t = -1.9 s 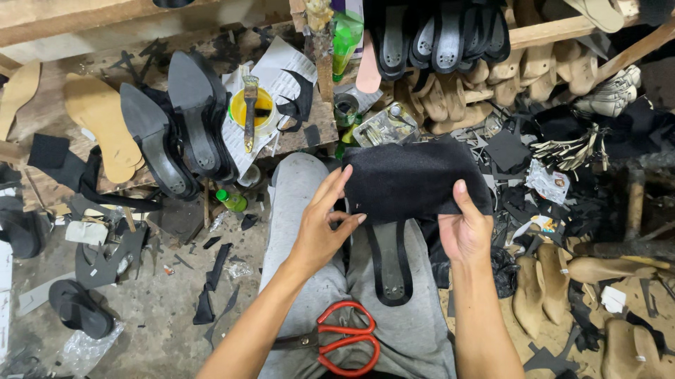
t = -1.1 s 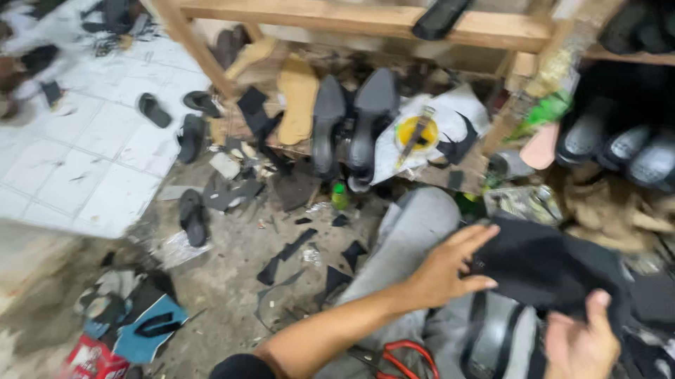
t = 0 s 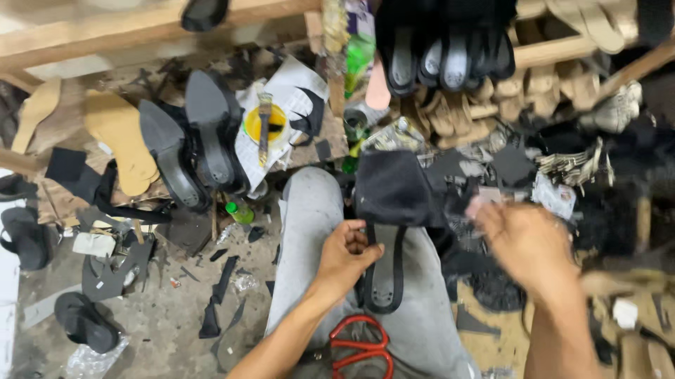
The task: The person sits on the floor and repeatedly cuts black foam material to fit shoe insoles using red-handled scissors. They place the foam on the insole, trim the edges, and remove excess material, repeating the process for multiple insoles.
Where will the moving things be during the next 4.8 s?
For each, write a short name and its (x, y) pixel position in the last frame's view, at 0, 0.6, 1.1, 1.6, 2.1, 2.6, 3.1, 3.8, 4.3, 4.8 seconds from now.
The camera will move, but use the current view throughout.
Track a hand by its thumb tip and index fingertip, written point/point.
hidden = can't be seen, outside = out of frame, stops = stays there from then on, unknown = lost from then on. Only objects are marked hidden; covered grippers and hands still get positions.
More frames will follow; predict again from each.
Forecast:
red-handled scissors: (348, 351) (348, 351) (348, 351) (348, 351) (348, 351) (341, 365) (378, 328) (345, 298) (329, 270) (334, 245)
black foam sheet: (399, 189) (356, 209) (383, 227) (371, 223) (374, 220) (358, 208) (341, 216) (328, 220) (323, 221) (359, 213)
black and grey pointed insole: (385, 251) (357, 273) (357, 282) (381, 280) (379, 284) (324, 269) (301, 286) (277, 290) (251, 297) (258, 326)
left hand: (382, 247)/(369, 224) (356, 265)/(343, 240) (350, 232)/(340, 248) (369, 251)/(367, 245) (366, 251)/(367, 232) (320, 232)/(325, 219) (291, 239)/(300, 229) (272, 245)/(285, 248) (256, 249)/(274, 253) (268, 279)/(275, 275)
right hand: (471, 209)/(494, 217) (340, 166)/(377, 90) (345, 192)/(360, 153) (354, 161)/(385, 93) (400, 178)/(395, 161) (356, 367)/(352, 359) (387, 330)/(364, 330) (357, 290)/(337, 323) (337, 264)/(332, 298) (334, 254)/(329, 266)

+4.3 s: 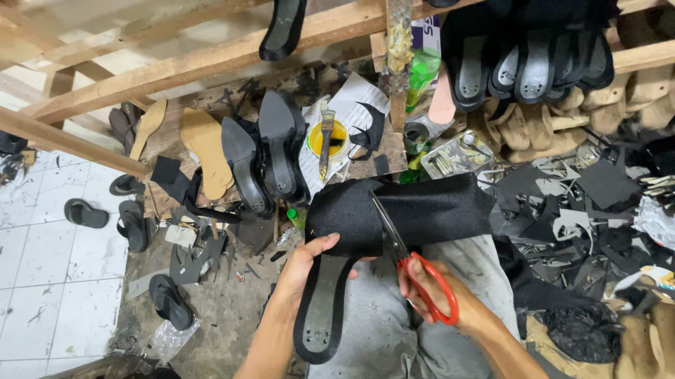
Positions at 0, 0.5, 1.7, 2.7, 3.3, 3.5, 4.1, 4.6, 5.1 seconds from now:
red-handled scissors: (407, 261) (412, 237) (410, 301) (403, 291) (409, 277) (410, 277) (419, 328) (386, 371) (386, 371)
black foam sheet: (401, 213) (442, 205) stops
black and grey pointed insole: (328, 282) (332, 311) (289, 202) (316, 206) (333, 209) (327, 205) (310, 268) (384, 267) (405, 242)
left hand: (334, 236)/(350, 243) (343, 267)/(348, 265) (350, 246)/(337, 219) (355, 260)/(347, 232) (356, 272)/(350, 238) (344, 266)/(340, 234) (323, 235)/(318, 215) (356, 255)/(357, 232) (389, 262)/(391, 251)
right hand: (415, 257)/(405, 292) (412, 247)/(403, 260) (416, 312)/(397, 309) (406, 297)/(393, 308) (418, 289)/(409, 303) (416, 287)/(405, 303) (412, 328)/(411, 322) (413, 295)/(415, 285) (422, 271)/(430, 246)

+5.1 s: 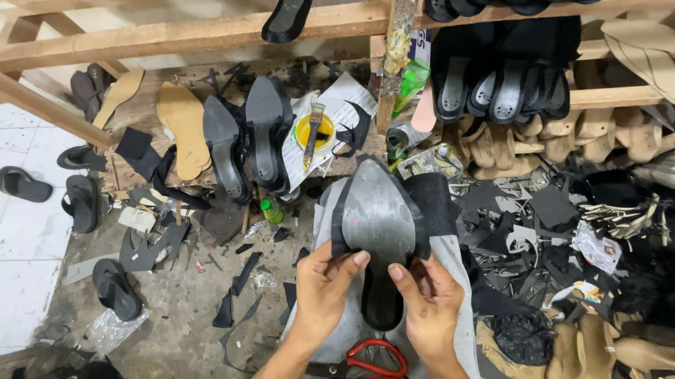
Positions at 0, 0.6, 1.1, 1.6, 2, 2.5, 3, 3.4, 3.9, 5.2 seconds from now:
red-handled scissors: (353, 364) (353, 364) (413, 348) (384, 300) (390, 305) (377, 307) hidden hidden hidden hidden
black and grey pointed insole: (380, 240) (323, 236) (274, 225) (328, 252) (323, 251) (301, 247) (345, 258) (475, 203) (480, 95) outside
left hand: (363, 258)/(366, 248) (333, 236)/(321, 211) (275, 226)/(262, 195) (330, 255)/(321, 222) (328, 253)/(322, 222) (304, 242)/(303, 220) (331, 216)/(353, 200) (341, 218)/(352, 207) (335, 221)/(346, 209) (398, 240)/(391, 225)
right hand: (392, 269)/(402, 247) (374, 329)/(371, 312) (397, 325)/(390, 321) (400, 325)/(366, 298) (410, 326)/(382, 331) (387, 317)/(375, 325) (373, 307)/(367, 281) (481, 243)/(473, 245) (474, 185)/(467, 174) (428, 240)/(449, 206)

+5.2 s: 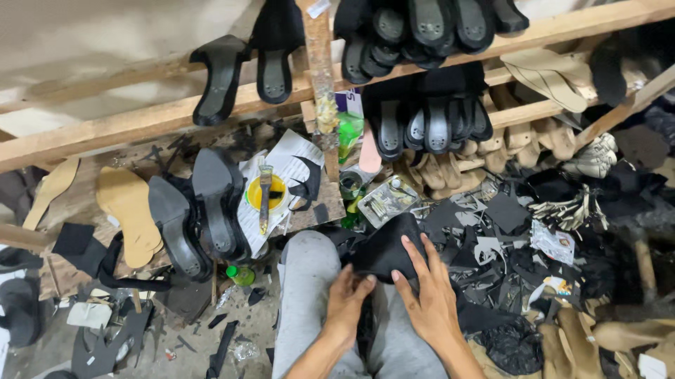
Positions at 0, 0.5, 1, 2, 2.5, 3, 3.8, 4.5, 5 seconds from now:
black foam sheet: (388, 248) (384, 255) (380, 254) (399, 256) (391, 255) (396, 255) (459, 236) (421, 239) (411, 245)
black and grey pointed insole: (177, 226) (177, 226) (177, 226) (177, 226) (169, 221) (180, 224) (402, 305) (398, 311) (398, 311)
left hand: (370, 279)/(361, 264) (352, 255)/(353, 241) (347, 265)/(324, 231) (294, 257)/(287, 235) (197, 225)/(148, 225) (205, 241)/(190, 236) (388, 274)/(374, 235) (375, 266)/(367, 213) (368, 274)/(358, 222)
right hand: (396, 275)/(407, 238) (388, 278)/(399, 240) (412, 299)/(401, 292) (433, 257)/(416, 238) (426, 254)/(407, 237) (435, 253)/(414, 234) (508, 247)/(483, 216) (464, 252)/(455, 229) (456, 254)/(450, 235)

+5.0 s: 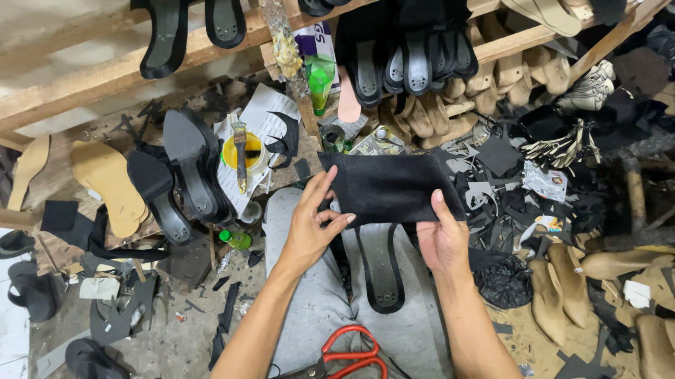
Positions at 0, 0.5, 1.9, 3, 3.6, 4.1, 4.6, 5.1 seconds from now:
red-handled scissors: (335, 359) (335, 359) (335, 359) (335, 359) (335, 359) (341, 343) (434, 301) (356, 278)
black foam sheet: (392, 188) (393, 189) (379, 192) (363, 195) (362, 194) (389, 191) (349, 194) (329, 199)
black and grey pointed insole: (380, 253) (380, 253) (368, 245) (374, 249) (368, 251) (370, 237) (332, 253) (298, 270)
left hand: (351, 220)/(336, 170) (352, 220)/(338, 169) (369, 251)/(371, 237) (379, 246)/(374, 233) (369, 258)/(353, 217) (373, 259)/(363, 204) (325, 211)/(328, 203) (287, 222)/(290, 210)
right hand: (438, 193)/(432, 175) (435, 194)/(433, 178) (450, 163)/(479, 129) (321, 176)/(332, 122) (386, 170)/(386, 158) (345, 350)/(351, 345) (417, 332)/(421, 328) (378, 269)/(343, 306)

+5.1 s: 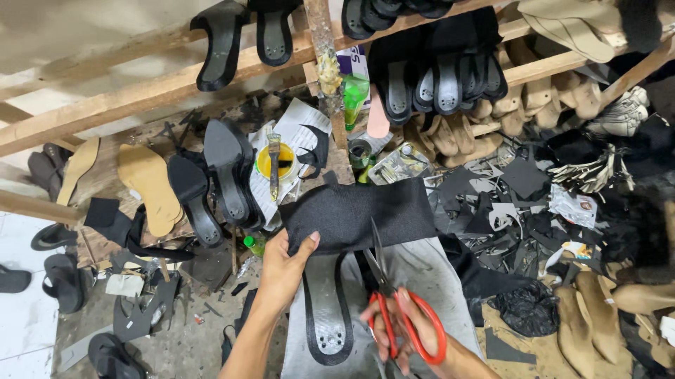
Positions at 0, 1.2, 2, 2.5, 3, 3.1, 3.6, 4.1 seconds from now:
red-handled scissors: (390, 295) (363, 243) (387, 247) (385, 292) (382, 294) (381, 287) (379, 280) (388, 277)
black foam sheet: (361, 215) (363, 220) (384, 214) stops
black and grey pointed insole: (327, 282) (305, 294) (281, 217) (283, 197) (285, 202) (300, 206) (308, 214) (302, 213)
left hand: (316, 235)/(319, 223) (310, 247)/(315, 238) (330, 241)/(313, 220) (329, 237)/(315, 207) (322, 247)/(312, 215) (331, 254)/(321, 222) (331, 268)/(328, 242) (313, 262)/(310, 227)
right hand: (404, 287)/(367, 321) (379, 241)/(367, 280) (369, 272)/(373, 276) (396, 301)/(371, 301) (386, 304)/(384, 318) (385, 297)/(380, 309) (380, 292)/(377, 300) (393, 284)/(384, 298)

